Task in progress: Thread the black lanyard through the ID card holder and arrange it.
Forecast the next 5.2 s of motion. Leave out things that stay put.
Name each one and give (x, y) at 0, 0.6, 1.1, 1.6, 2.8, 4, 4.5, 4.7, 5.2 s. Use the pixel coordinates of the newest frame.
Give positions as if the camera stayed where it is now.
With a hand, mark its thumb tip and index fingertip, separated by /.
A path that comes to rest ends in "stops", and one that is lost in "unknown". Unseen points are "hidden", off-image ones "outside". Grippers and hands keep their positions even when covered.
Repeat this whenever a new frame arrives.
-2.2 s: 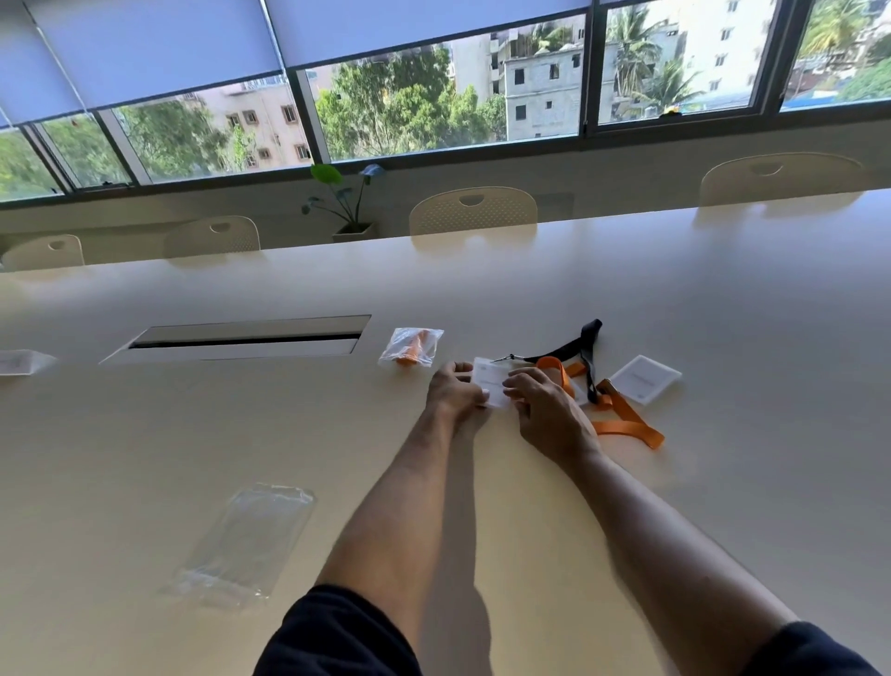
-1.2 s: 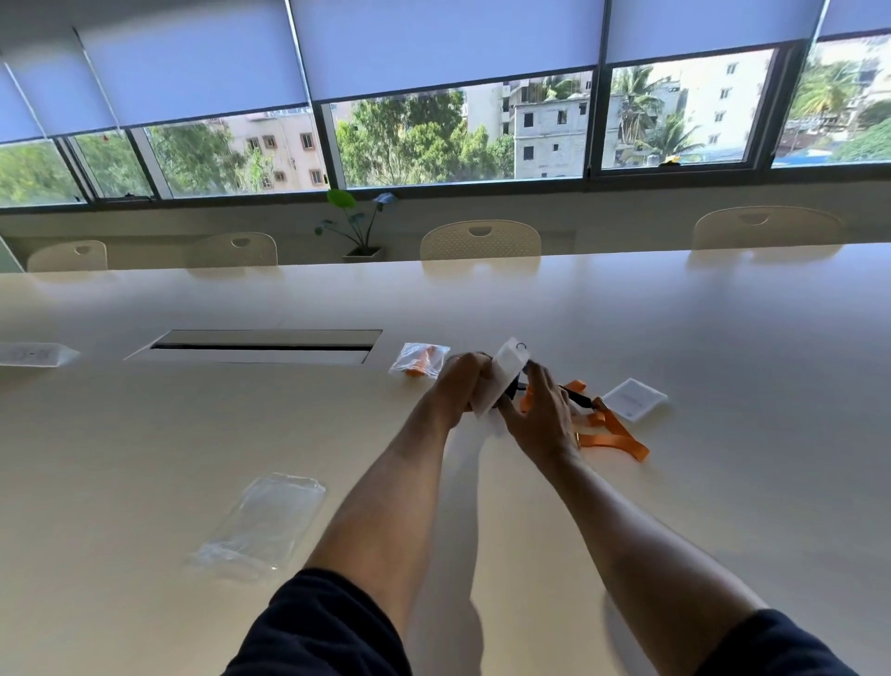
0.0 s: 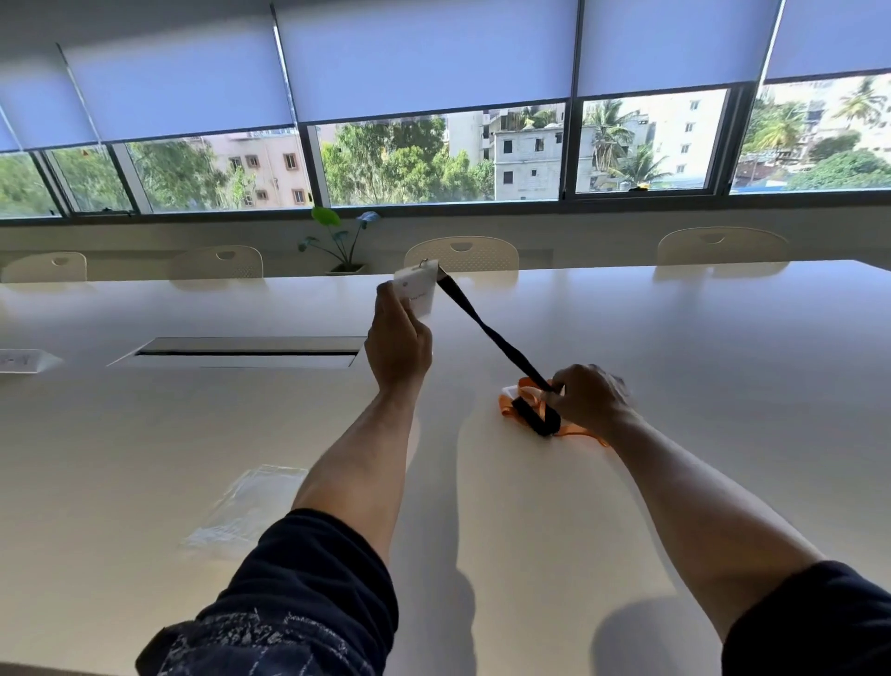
white ID card holder: (416, 289) (391, 293) (485, 313) (489, 323) (501, 316) (474, 292) (488, 295) (496, 296) (462, 310)
black lanyard: (501, 344) (491, 349) (498, 424) (510, 426) (493, 409) (513, 355) (517, 359) (513, 409) (488, 367)
left hand: (405, 307)/(394, 293) (387, 316)/(376, 306) (464, 322)/(459, 314) (481, 330)/(466, 317) (485, 324)/(475, 313) (464, 299)/(452, 301) (482, 308)/(469, 302) (491, 306)/(475, 296) (453, 310)/(439, 308)
right hand: (546, 390)/(557, 395) (602, 411)/(605, 408) (504, 383)/(516, 326) (513, 349)/(511, 335) (514, 377)/(506, 346) (496, 359)/(503, 365) (523, 360)/(523, 362) (503, 374)/(504, 375) (494, 376)/(492, 386)

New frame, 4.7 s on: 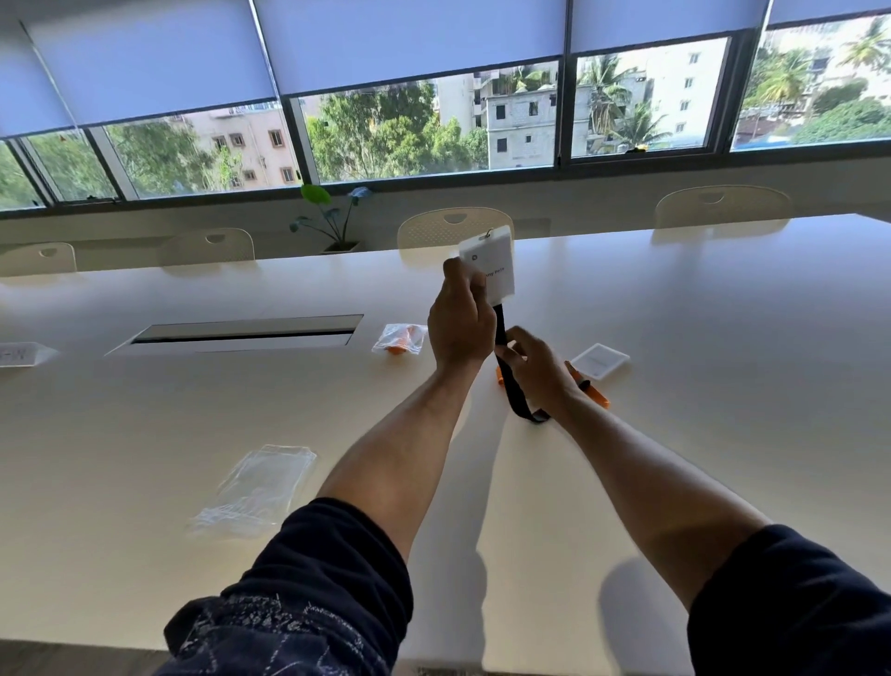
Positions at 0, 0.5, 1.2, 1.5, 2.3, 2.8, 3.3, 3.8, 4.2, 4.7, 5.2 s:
white ID card holder: (489, 265) (455, 281) (460, 323) (456, 332) (473, 367) (475, 370) (484, 362) (493, 350) (494, 340) (519, 355) (509, 332)
black lanyard: (511, 379) (484, 338) (511, 329) (500, 305) (510, 332) (503, 364) (493, 359) (499, 347) (503, 340) (521, 354) (516, 329)
left hand: (483, 275)/(467, 266) (446, 282)/(432, 281) (445, 315)/(442, 316) (441, 333)/(443, 329) (467, 356)/(470, 348) (474, 362)/(483, 360) (478, 355)/(487, 352) (481, 350)/(496, 347) (481, 331)/(490, 332) (508, 351)/(512, 344) (506, 339)/(494, 331)
right hand: (499, 344)/(500, 345) (490, 346)/(488, 356) (502, 280)/(510, 306) (548, 228)/(541, 250) (557, 262)/(587, 247) (542, 332)/(551, 295) (530, 351)/(523, 346) (541, 337)/(537, 332) (533, 339)/(537, 328) (552, 342)/(544, 332) (539, 338)/(539, 332)

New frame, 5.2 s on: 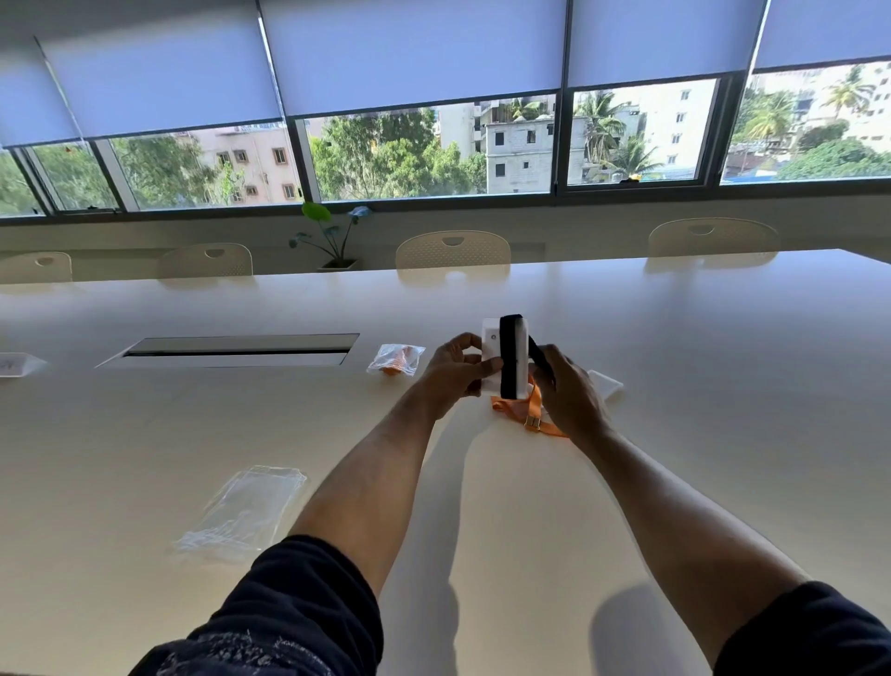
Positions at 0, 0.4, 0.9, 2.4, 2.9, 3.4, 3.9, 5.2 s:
white ID card holder: (504, 358) (487, 340) (485, 352) (495, 364) (505, 370) (500, 368) (500, 375) (514, 389)
black lanyard: (511, 355) (494, 348) (491, 352) (502, 365) (511, 367) (505, 352) (504, 371) (520, 390)
left hand: (501, 365)/(490, 357) (485, 343)/(468, 342) (473, 357)/(460, 355) (490, 365)/(481, 373) (495, 370)/(492, 375) (497, 376)/(497, 374) (493, 380)/(495, 376) (506, 393)/(503, 390)
right hand: (534, 365)/(534, 359) (502, 398)/(490, 413) (486, 397)/(479, 395) (512, 372)/(507, 366) (513, 363)/(524, 361) (512, 362)/(525, 361) (509, 361)/(517, 364) (513, 371)/(514, 370)

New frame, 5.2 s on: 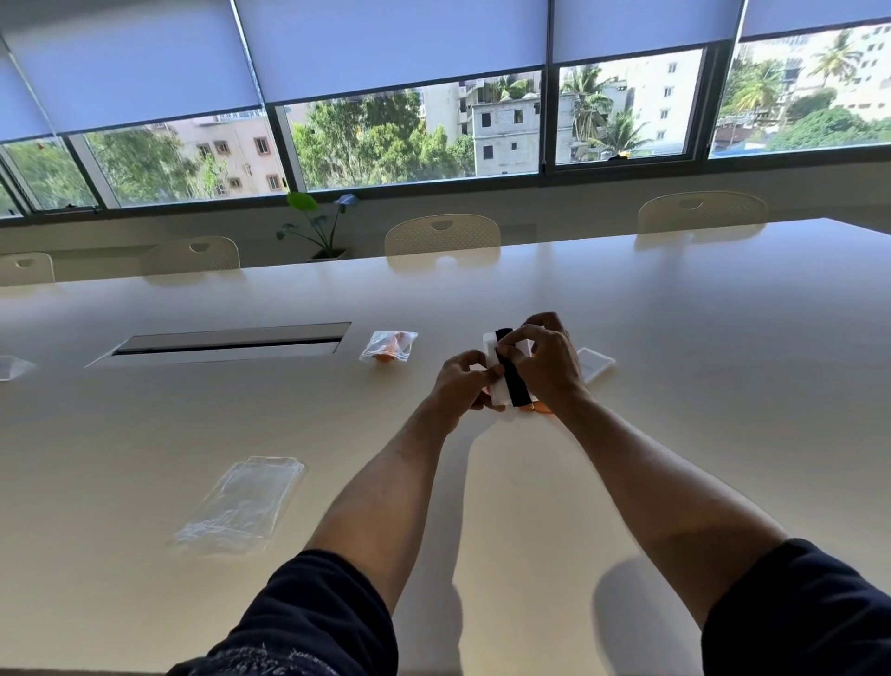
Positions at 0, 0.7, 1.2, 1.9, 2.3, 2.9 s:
white ID card holder: (507, 369) (507, 361) (508, 363) (486, 337) (488, 337) (509, 360)
black lanyard: (512, 369) (509, 360) (512, 362) (490, 332) (491, 333) (512, 360)
left hand: (499, 373)/(496, 370) (498, 366)/(493, 365) (500, 369)/(492, 366) (484, 342)/(475, 341) (483, 347)/(476, 342) (504, 365)/(495, 361)
right hand: (505, 351)/(506, 350) (508, 351)/(510, 345) (508, 345)/(523, 335) (511, 346)/(513, 351) (507, 347)/(516, 342) (508, 349)/(510, 341)

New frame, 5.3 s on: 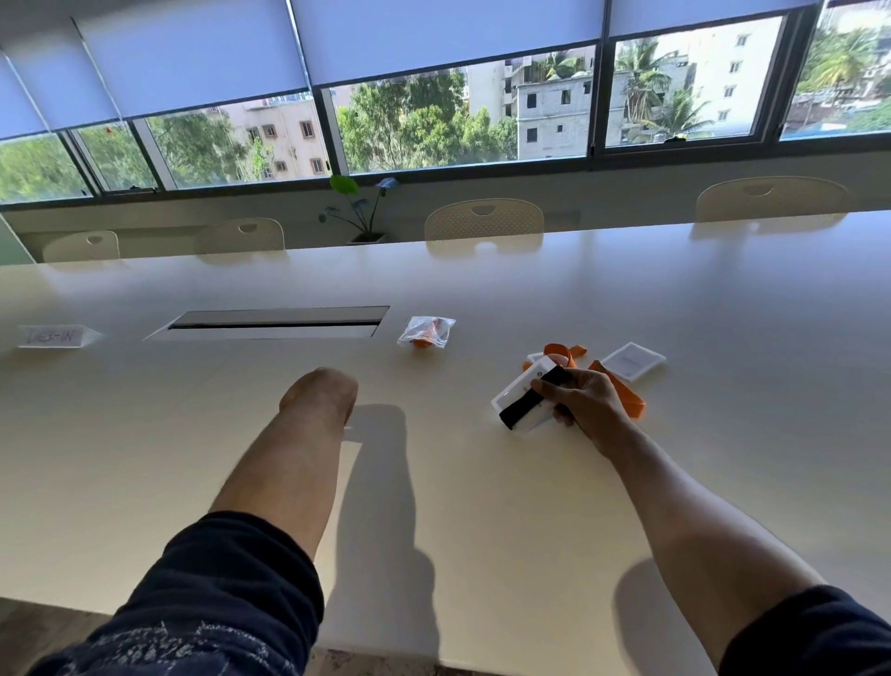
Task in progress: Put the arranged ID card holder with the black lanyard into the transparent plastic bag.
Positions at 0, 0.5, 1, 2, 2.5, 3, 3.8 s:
white ID card holder: (528, 396) (530, 396) (539, 392) (551, 378) (546, 375) (545, 355) (539, 364)
black lanyard: (528, 401) (530, 401) (538, 396) (547, 382) (544, 380) (542, 360) (542, 373)
transparent plastic bag: hidden (386, 421) (476, 419) (459, 395) (457, 393) (466, 387) (502, 351)
right hand: (538, 385)/(544, 378) (539, 383)/(544, 377) (548, 376)/(553, 377) (563, 372)/(565, 370) (557, 374)/(559, 370) (555, 372)/(563, 370) (551, 375)/(546, 366)

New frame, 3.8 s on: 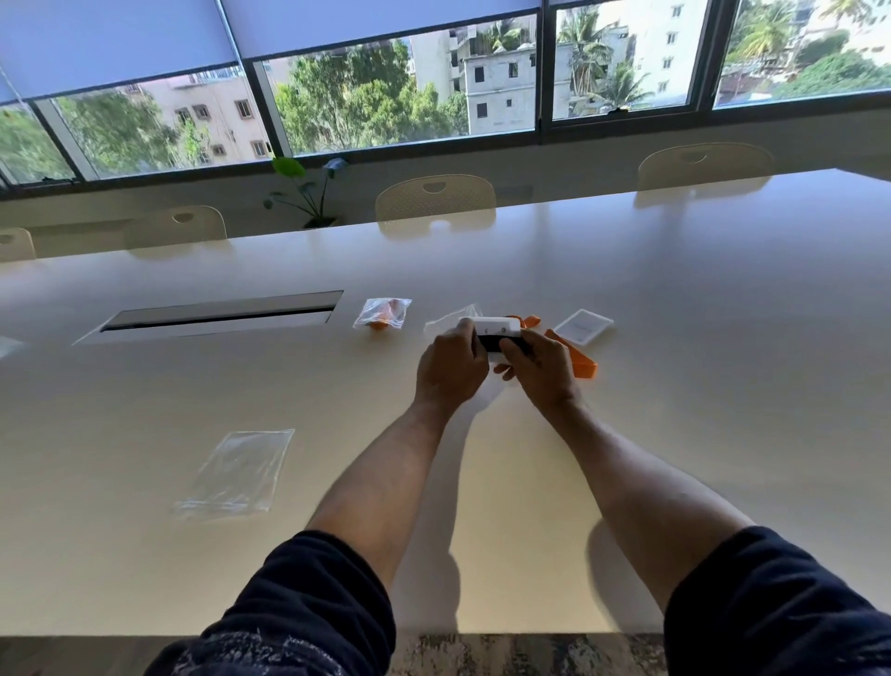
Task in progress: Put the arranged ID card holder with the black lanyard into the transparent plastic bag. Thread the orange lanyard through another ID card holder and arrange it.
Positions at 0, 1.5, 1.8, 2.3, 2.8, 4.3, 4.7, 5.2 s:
white ID card holder: (494, 336) (449, 299) (439, 286) (443, 283) (444, 298) stops
black lanyard: (497, 344) (448, 303) (438, 289) (440, 286) (442, 303) stops
transparent plastic bag: (454, 325) (459, 293) (453, 282) (447, 277) (443, 294) stops
orange lanyard: (569, 357) (569, 357) (569, 357) (569, 357) (569, 357) (514, 334) (514, 341) (518, 341)
left hand: (473, 336)/(472, 338) (447, 326)/(431, 305) (441, 319)/(431, 289) (428, 293)/(426, 285) (442, 306)/(437, 305) (501, 352)/(495, 336) (500, 358)/(498, 338) (490, 324)/(484, 326)
right hand: (506, 345)/(500, 337) (479, 309)/(497, 300) (464, 317)/(483, 275) (462, 294)/(452, 276) (463, 301)/(463, 303) (502, 331)/(528, 324) (504, 350)/(524, 327) (514, 300)/(519, 288)

